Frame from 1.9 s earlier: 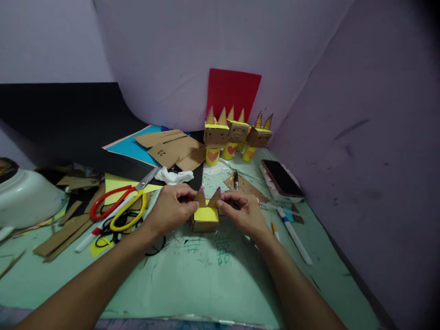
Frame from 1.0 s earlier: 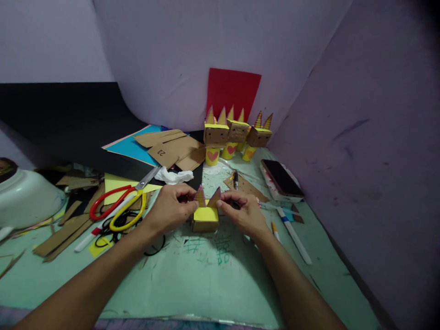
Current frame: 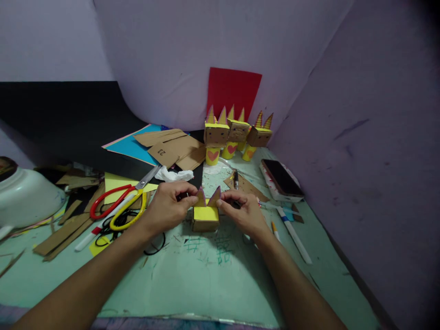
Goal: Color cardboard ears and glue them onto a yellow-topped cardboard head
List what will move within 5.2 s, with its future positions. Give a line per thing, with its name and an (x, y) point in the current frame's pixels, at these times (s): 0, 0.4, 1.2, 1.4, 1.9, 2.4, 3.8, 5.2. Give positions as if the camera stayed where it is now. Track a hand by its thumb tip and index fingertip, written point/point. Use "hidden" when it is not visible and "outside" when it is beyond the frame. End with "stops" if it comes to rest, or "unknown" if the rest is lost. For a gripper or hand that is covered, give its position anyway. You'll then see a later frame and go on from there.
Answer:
right hand: (219, 202)/(215, 203) (219, 202)/(215, 204) (219, 202)/(216, 204) (218, 202)/(216, 204) (219, 203)/(216, 205) (220, 208)/(218, 199) (197, 226)/(207, 183) (201, 225)/(209, 183)

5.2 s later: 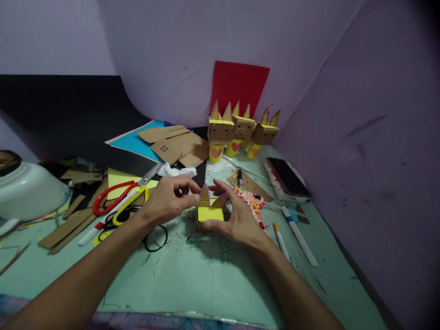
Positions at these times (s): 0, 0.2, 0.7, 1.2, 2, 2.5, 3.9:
yellow-topped cardboard head with pointed ears: (210, 215) (210, 216) (210, 216) (210, 215) (213, 207) (208, 207) (214, 207)
left hand: (200, 196)/(199, 195) (200, 200)/(199, 198) (199, 199)/(197, 204) (199, 200)/(199, 203) (211, 220)/(211, 193) (208, 216)/(209, 182) (212, 223)/(218, 201)
right hand: (204, 223)/(213, 181) (222, 205)/(220, 191) (224, 201)/(220, 200) (223, 201)/(220, 200) (230, 195)/(232, 179) (207, 224)/(216, 182) (230, 197)/(231, 202)

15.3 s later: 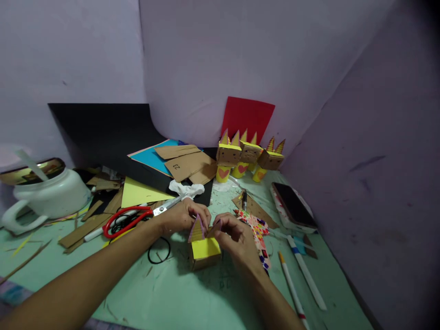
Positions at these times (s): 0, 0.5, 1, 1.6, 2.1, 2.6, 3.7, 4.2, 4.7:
yellow-topped cardboard head with pointed ears: (206, 249) (204, 252) (217, 229) (211, 232) (209, 239) (209, 240) (208, 240) (209, 240) (213, 240)
left hand: (206, 232)/(206, 233) (187, 202)/(190, 204) (195, 234)/(202, 209) (209, 251)/(209, 219) (203, 223)/(202, 213) (204, 220)/(201, 225) (202, 222)/(200, 229) (205, 225)/(206, 225) (204, 222)/(205, 228)
right hand: (215, 233)/(213, 234) (217, 249)/(212, 217) (211, 241)/(214, 215) (229, 222)/(230, 210) (227, 224)/(226, 221) (220, 223)/(218, 226) (219, 225)/(219, 231) (199, 254)/(212, 210) (201, 252)/(211, 209)

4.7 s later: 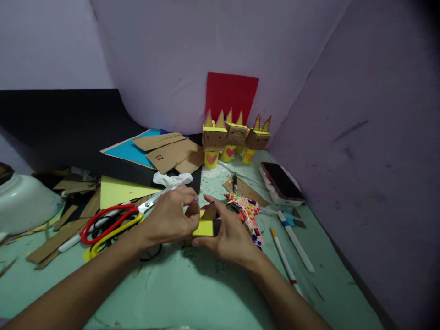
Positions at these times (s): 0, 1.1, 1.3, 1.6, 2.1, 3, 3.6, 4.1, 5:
yellow-topped cardboard head with pointed ears: (204, 229) (194, 228) (194, 229) (194, 229) (194, 228) (199, 215) (202, 216) (219, 213) (194, 239)
scissors with red and yellow handles: (127, 220) (127, 220) (127, 220) (127, 220) (127, 220) (127, 220) (127, 220) (131, 217) (159, 234)
left hand: (193, 212)/(194, 218) (191, 212)/(188, 213) (191, 212)/(190, 216) (187, 215)/(187, 219) (177, 241)/(190, 200) (194, 218)/(199, 199) (197, 231)/(203, 198) (148, 217)/(153, 204) (168, 231)/(172, 228)
right hand: (192, 243)/(199, 198) (210, 213)/(209, 204) (210, 212)/(208, 213) (210, 215)/(208, 217) (204, 240)/(210, 194) (211, 217)/(204, 198) (208, 233)/(203, 197) (218, 222)/(221, 194) (200, 228)/(205, 207)

